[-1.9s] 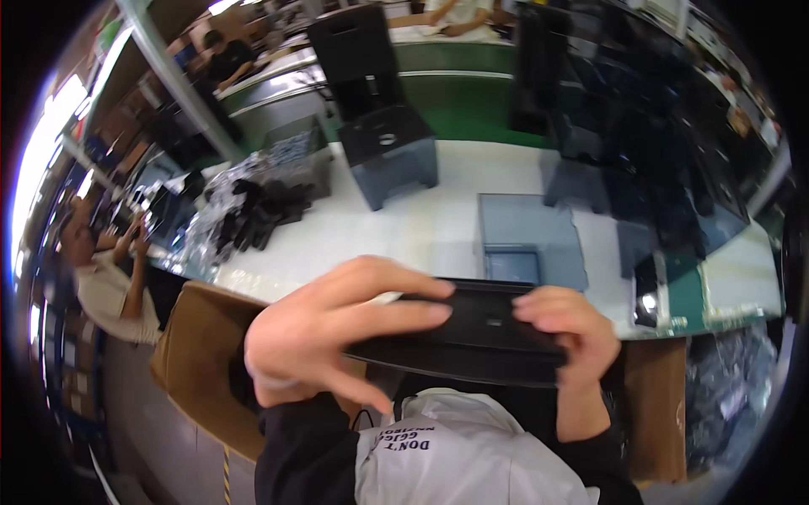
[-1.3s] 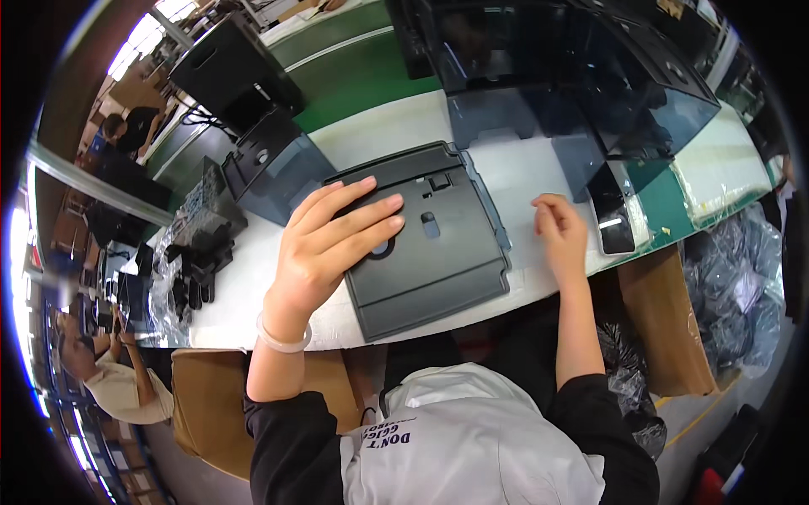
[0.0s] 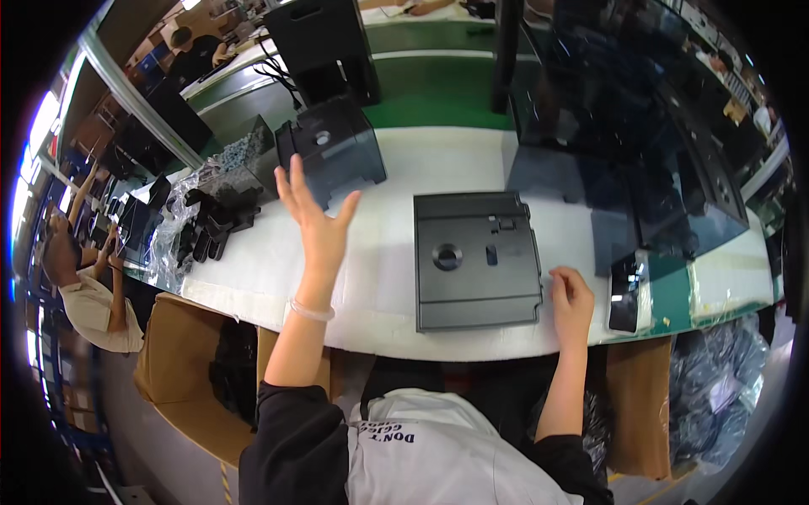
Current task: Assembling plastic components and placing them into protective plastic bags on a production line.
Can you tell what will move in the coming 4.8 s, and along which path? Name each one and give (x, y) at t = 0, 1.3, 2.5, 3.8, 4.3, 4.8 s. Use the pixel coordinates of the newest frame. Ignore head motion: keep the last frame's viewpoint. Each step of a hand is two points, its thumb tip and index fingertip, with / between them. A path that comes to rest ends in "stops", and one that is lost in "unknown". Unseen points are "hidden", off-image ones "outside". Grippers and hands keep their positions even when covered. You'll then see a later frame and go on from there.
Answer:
black plastic tank lid: (477, 260) (477, 260) (281, 124) (378, 123) stops
translucent blue tank: (536, 271) hidden (307, 151) (391, 155) stops
blue tank with black lid: (334, 151) (327, 70) hidden hidden hidden hidden
translucent blue tank: hidden hidden (685, 351) (509, 342) (600, 327) (575, 269)
clear plastic bag: hidden hidden (691, 347) (515, 374) (599, 328) (531, 274)
left hand: (359, 192)/(307, 152) (321, 92)/(299, 103) (263, 163)/(253, 149) (517, 388)/(528, 364) (493, 274)/(504, 262) (335, 254)/(337, 224)
right hand: (558, 276)/(553, 272) (550, 308)/(551, 301) (676, 349)/(677, 351) (583, 355)/(580, 333) (702, 279)/(694, 279) (721, 192)/(711, 178)

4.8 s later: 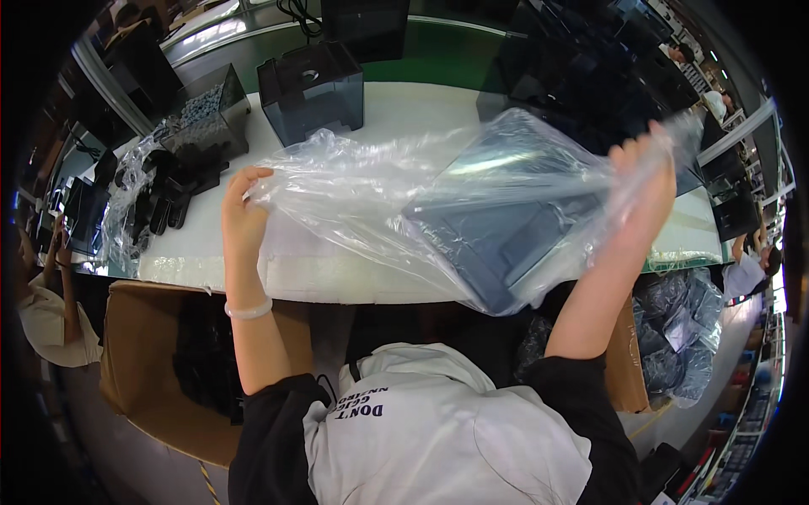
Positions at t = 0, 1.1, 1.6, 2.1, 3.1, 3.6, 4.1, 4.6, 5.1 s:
translucent blue tank: (508, 212) (417, 132) (420, 142) (424, 165) stops
clear plastic bag: (461, 202) (418, 93) (476, 95) (552, 105) (553, 391) (501, 405) hidden hidden hidden
left hand: (266, 204)/(267, 173) (293, 127)/(250, 77) (422, 186)/(344, 82) (374, 75)/(378, 44) (284, 74)/(306, 44) (235, 128)/(229, 100) (259, 90)/(264, 80) (215, 112)/(221, 112) (289, 110)/(293, 103)
right hand: (656, 132)/(645, 121) outside unknown

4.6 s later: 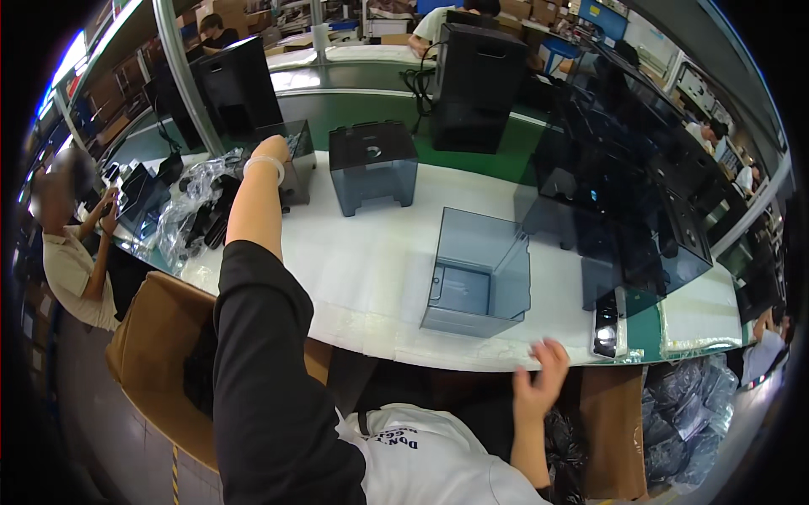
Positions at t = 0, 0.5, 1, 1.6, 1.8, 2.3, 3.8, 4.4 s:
black plastic tank lid: hidden hidden hidden (252, 392) (226, 391) hidden (480, 223) (447, 237)
small blue-grey plastic piece: hidden (367, 183) (368, 306) hidden hidden hidden hidden hidden
left hand: (275, 160)/(280, 161) (355, 185)/(359, 179) (396, 314)/(405, 303) (264, 402)/(256, 398) (246, 399)/(240, 392) unknown
right hand: (522, 364)/(536, 346) (503, 319)/(526, 289) (479, 301)/(469, 290) (579, 232)/(573, 224) (532, 254)/(531, 244) (524, 266)/(525, 257) (558, 299)/(558, 297) (530, 317)/(528, 315)

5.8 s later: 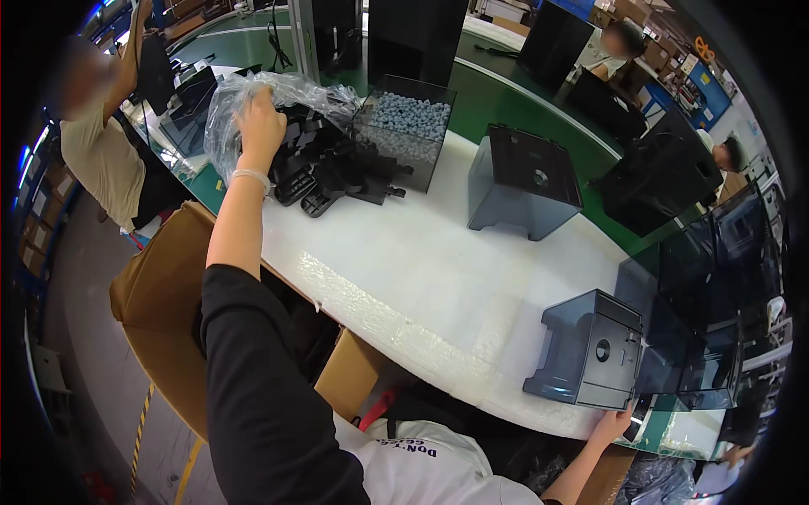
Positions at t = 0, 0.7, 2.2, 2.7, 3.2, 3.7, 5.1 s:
crumpled clear parts bag: (259, 107) (248, 124) (260, 153) stops
bunch of black plastic parts: (326, 164) (318, 173) (328, 186) (341, 195) (345, 195) (359, 193) (359, 193)
black oblong plastic part: hidden hidden hidden hidden hidden (269, 208) (299, 161)
left hand: (274, 110)/(269, 78) (289, 133)/(281, 118) (323, 161)/(300, 142) (312, 191)/(301, 155) (319, 188)/(291, 172) (280, 207)/(247, 192) (298, 183)/(296, 146)
right hand: (614, 401)/(618, 396) (609, 416)/(614, 412) (605, 379)/(605, 375) stops

